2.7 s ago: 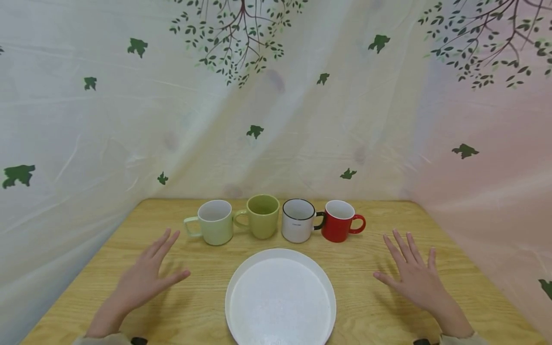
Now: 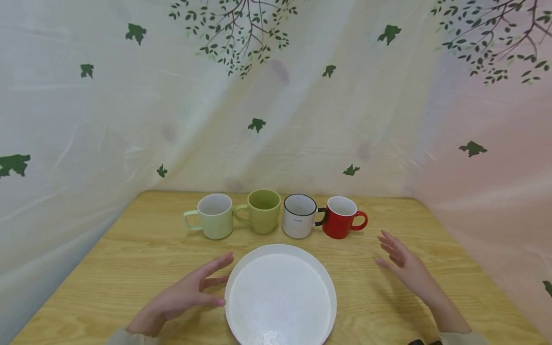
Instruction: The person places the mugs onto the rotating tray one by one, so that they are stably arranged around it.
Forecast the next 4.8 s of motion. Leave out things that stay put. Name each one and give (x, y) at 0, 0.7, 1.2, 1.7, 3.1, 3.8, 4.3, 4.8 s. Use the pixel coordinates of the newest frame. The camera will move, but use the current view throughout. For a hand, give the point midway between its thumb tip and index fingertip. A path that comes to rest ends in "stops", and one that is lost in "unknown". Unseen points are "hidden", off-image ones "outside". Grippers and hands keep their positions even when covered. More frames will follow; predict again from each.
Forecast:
right hand: (378, 243) (373, 224) (370, 216) (362, 212) (358, 214) (359, 219) (360, 223) (363, 225)

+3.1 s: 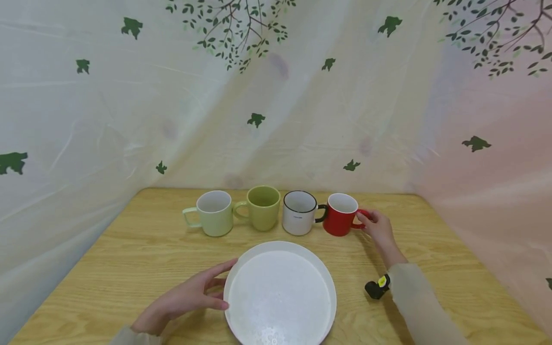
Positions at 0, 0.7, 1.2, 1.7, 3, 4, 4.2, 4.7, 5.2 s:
red mug: (341, 215) (342, 217) (342, 218) (345, 221) (331, 222) (301, 239) (293, 242) (285, 246) (281, 247)
right hand: (359, 211) (360, 216) (361, 220) (364, 222) (352, 222) (324, 236) (317, 239) (308, 241) (304, 241)

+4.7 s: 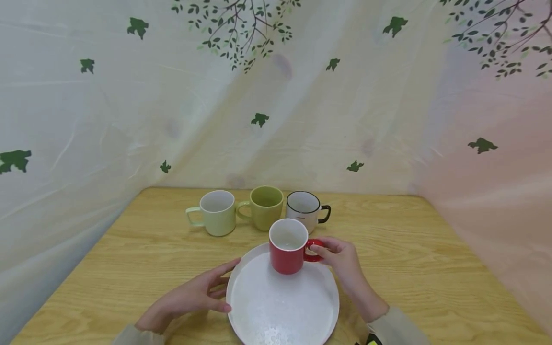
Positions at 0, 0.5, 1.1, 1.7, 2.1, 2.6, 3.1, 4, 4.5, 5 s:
red mug: (288, 246) (284, 247) (280, 252) (283, 253) (284, 252) (285, 252) (278, 251) stops
right hand: (311, 242) (307, 241) (304, 245) (304, 246) (305, 244) (308, 240) (315, 231) (330, 208) (326, 204) (324, 206)

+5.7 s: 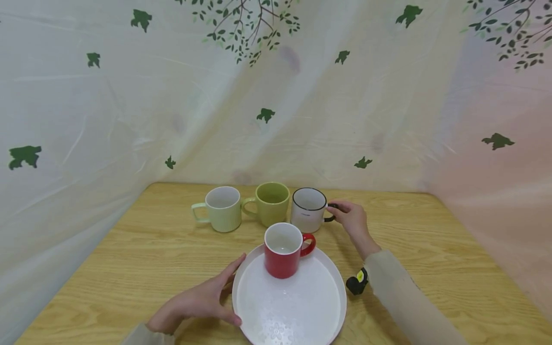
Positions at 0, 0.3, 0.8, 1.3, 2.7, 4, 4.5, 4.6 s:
red mug: (283, 250) (283, 250) (283, 250) (283, 250) (283, 250) (265, 256) (261, 261) (260, 262)
white mug with black rim and handle: (309, 210) (310, 211) (325, 214) (338, 226) (334, 244) (306, 239) (299, 238) (298, 237)
right hand: (330, 204) (332, 207) (349, 211) (364, 224) (362, 241) (333, 235) (327, 233) (325, 233)

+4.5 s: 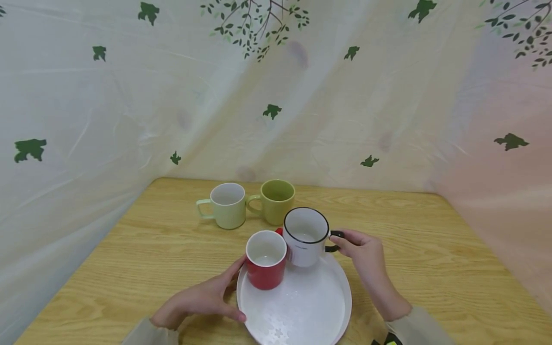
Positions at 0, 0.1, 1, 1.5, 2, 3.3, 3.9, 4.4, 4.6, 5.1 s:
white mug with black rim and handle: (305, 237) (304, 235) (296, 241) (298, 246) (298, 248) (296, 250) (295, 250) (304, 252) stops
right hand: (333, 233) (331, 233) (326, 238) (327, 243) (325, 244) (321, 233) (324, 235) (333, 256) (337, 264) (336, 266)

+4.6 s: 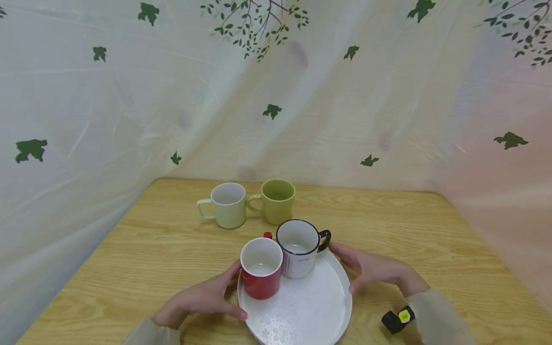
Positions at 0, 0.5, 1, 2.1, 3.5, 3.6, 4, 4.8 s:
left hand: (251, 282) (251, 283) (251, 282) (221, 221) (210, 195) (211, 196) (210, 199) (211, 202)
right hand: (337, 263) (336, 265) (331, 264) (337, 272) (344, 289) unknown

